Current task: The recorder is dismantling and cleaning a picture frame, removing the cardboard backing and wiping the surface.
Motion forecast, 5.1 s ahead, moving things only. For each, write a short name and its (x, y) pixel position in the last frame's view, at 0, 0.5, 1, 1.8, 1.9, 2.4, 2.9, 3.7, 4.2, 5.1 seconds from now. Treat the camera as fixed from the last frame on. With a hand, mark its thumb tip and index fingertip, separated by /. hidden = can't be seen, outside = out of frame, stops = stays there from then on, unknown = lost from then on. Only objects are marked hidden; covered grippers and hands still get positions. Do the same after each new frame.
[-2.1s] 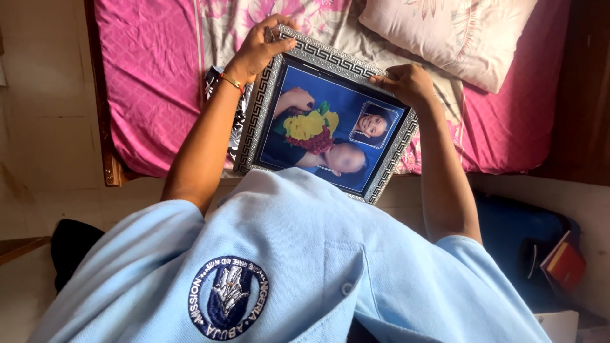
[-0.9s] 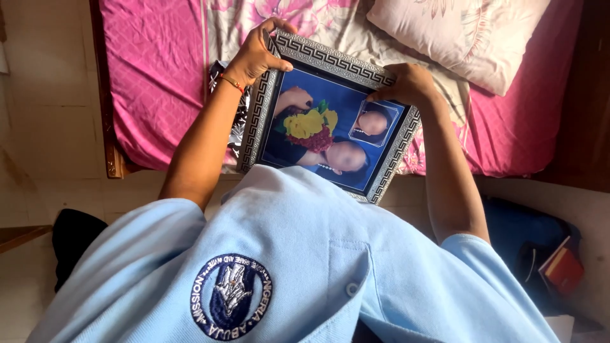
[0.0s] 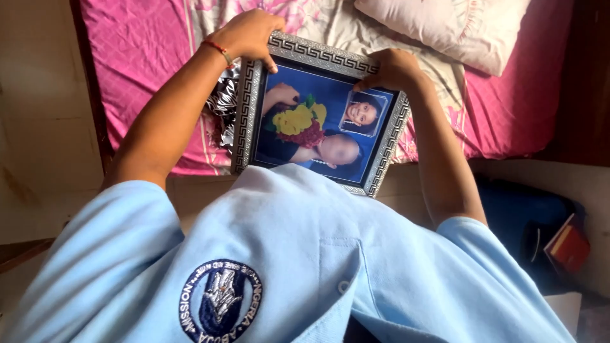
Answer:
silver patterned picture frame: (319, 119) (316, 123) (321, 117) (328, 116) (326, 115) (331, 119) (334, 93) (342, 58) (347, 47) (369, 41)
left hand: (274, 72)/(277, 34) (269, 76)/(274, 40) (284, 74)/(281, 42) (284, 72)/(285, 55) (282, 74)/(284, 56) (291, 74)/(284, 65) (340, 95)/(337, 82) (354, 127)/(372, 113) (367, 120)/(375, 111) (362, 111)/(369, 105)
right hand: (358, 93)/(368, 72) (357, 94)/(363, 74) (364, 91)/(370, 70) (372, 95)/(375, 74) (373, 94)/(376, 76) (390, 102)/(398, 84) (370, 101)/(371, 73) (400, 112)/(405, 122) (410, 108)/(409, 108) (387, 107)/(382, 99)

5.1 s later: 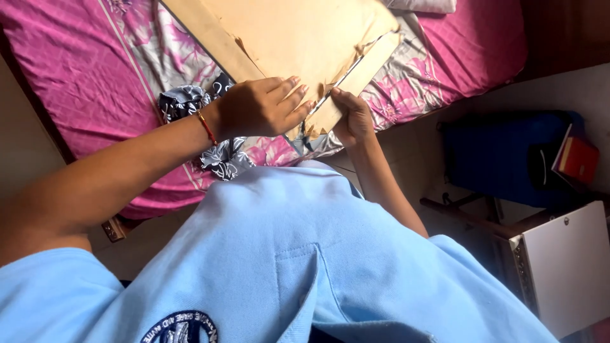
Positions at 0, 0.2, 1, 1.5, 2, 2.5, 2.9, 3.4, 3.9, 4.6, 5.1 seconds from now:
silver patterned picture frame: (288, 33) (291, 31) (295, 35) (263, 27) (268, 30) (266, 28) (272, 37) (283, 34) (278, 33) (285, 33) (302, 21)
left hand: (297, 109)/(303, 100) (297, 100)/(303, 92) (199, 51)/(225, 29) (225, 61)/(210, 43) (224, 67)/(220, 57) (222, 59)/(212, 46) (228, 50)/(224, 43) (239, 52)/(229, 37) (238, 52)/(224, 33) (235, 42)/(234, 31) (305, 102)/(293, 79)
right hand: (337, 90)/(331, 83) (336, 80)/(328, 76) (334, 74)/(327, 71) (318, 78)/(317, 65) (316, 78)/(311, 68) (321, 78)/(313, 71) (319, 78)/(312, 67) (344, 62)/(330, 62) (348, 51)/(332, 43) (352, 46)/(335, 33) (369, 38)/(355, 21)

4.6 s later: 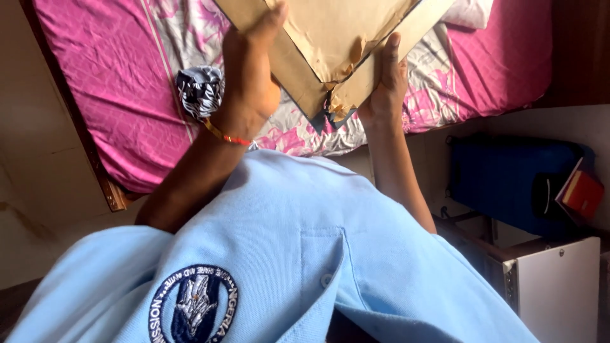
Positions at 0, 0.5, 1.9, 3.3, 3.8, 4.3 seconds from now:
silver patterned picture frame: (334, 17) (354, 7) outside outside outside (362, 23)
left hand: (285, 18)/(284, 7) (344, 90)/(334, 66) (288, 9)/outside (296, 68)/(285, 45) (281, 111)/(300, 97) (187, 31)/outside
right hand: (397, 42)/(380, 26) (416, 35)/(403, 16) (332, 81)/(331, 71) (450, 51)/(427, 34) (428, 68)/(423, 48) (422, 88)/(423, 75)

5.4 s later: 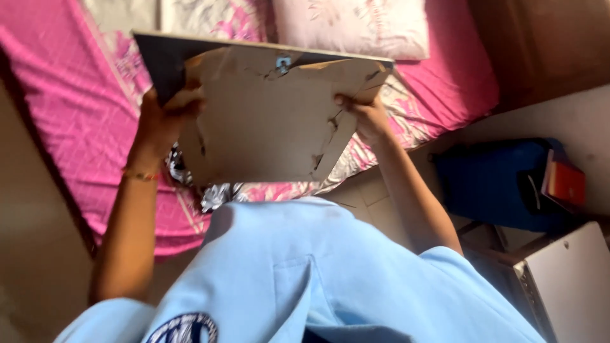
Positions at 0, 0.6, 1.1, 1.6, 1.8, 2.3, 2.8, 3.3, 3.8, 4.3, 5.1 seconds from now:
silver patterned picture frame: (269, 112) (238, 94) (207, 120) (187, 120) (185, 136) (145, 201) (175, 210) (162, 107) (283, 89) (325, 69) (381, 133)
black and white patterned cloth: (202, 186) (202, 186) (202, 186) (202, 186) (206, 171) (211, 154) (219, 153) (208, 116) (330, 64) (394, 136) (438, 124)
left hand: (201, 104)/(193, 79) (249, 88)/(258, 99) (245, 149)/(249, 147) (212, 167)/(212, 145) (204, 181)/(199, 160) (194, 240)/(180, 224) (212, 251)/(205, 244) (205, 178)/(192, 153) (262, 186)/(268, 143) (287, 143)/(300, 124) (315, 179)/(334, 159)
right hand: (339, 101)/(341, 86) (281, 126)/(279, 115) (246, 176)/(240, 131) (228, 177)/(196, 131) (249, 156)/(230, 124) (252, 165)/(242, 141) (227, 158)/(224, 151) (223, 114)/(211, 82) (308, 67)/(318, 44) (402, 128)/(404, 114) (401, 137)/(417, 130)

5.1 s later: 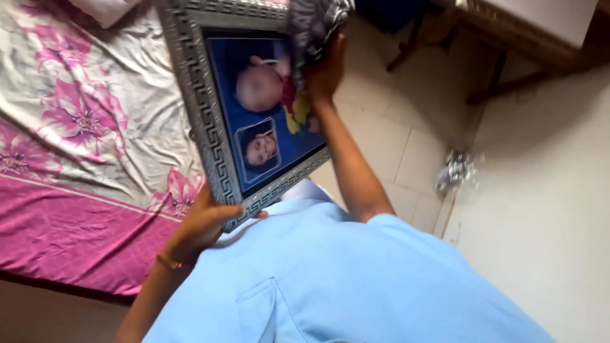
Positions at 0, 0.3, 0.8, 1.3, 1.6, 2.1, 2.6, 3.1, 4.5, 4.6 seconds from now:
silver patterned picture frame: (265, 103) (253, 117) (261, 122) (272, 125) (267, 131) (258, 123) (249, 131) (260, 132) (227, 127) (217, 131)
black and white patterned cloth: (316, 27) (256, 114) (260, 100) (218, 101) (303, 56) (301, 66) (289, 60) (194, 81) (298, 69) (319, 85)
left hand: (240, 211)/(246, 167) (245, 204)/(247, 171) (245, 206)/(250, 175) (255, 210)/(261, 182) (256, 222)/(263, 186) (248, 222)/(249, 186) (245, 231)/(243, 187) (251, 225)/(252, 180) (238, 225)/(233, 187) (233, 225)/(226, 187)
right hand: (301, 60)/(310, 39) (264, 137)/(262, 125) (254, 134)/(258, 113) (232, 131)/(223, 115) (291, 73)/(291, 62) (292, 80)/(298, 65) (284, 77)/(287, 63) (185, 63)/(185, 47) (286, 51)/(295, 51) (314, 78)/(314, 73)

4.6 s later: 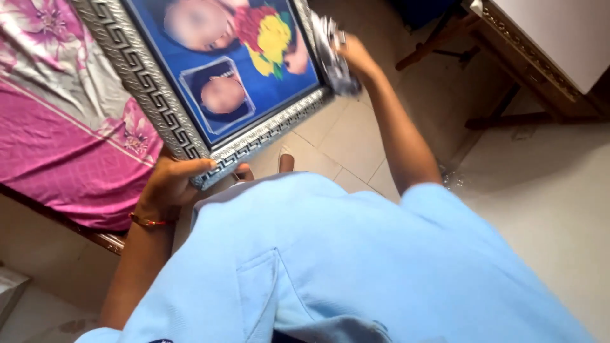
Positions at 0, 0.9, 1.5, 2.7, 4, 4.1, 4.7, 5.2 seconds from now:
silver patterned picture frame: (224, 52) (468, 45) outside outside outside outside outside outside
black and white patterned cloth: (334, 55) (428, 161) (505, 129) outside outside outside outside (546, 9)
left hand: (212, 167)/(214, 123) (397, 126)/(408, 98) (498, 38)/(510, 24) outside outside outside outside outside
right hand: (330, 46)/(330, 42) (436, 147)/(429, 140) (516, 126)/(523, 118) outside outside outside outside (539, 11)/(552, 6)

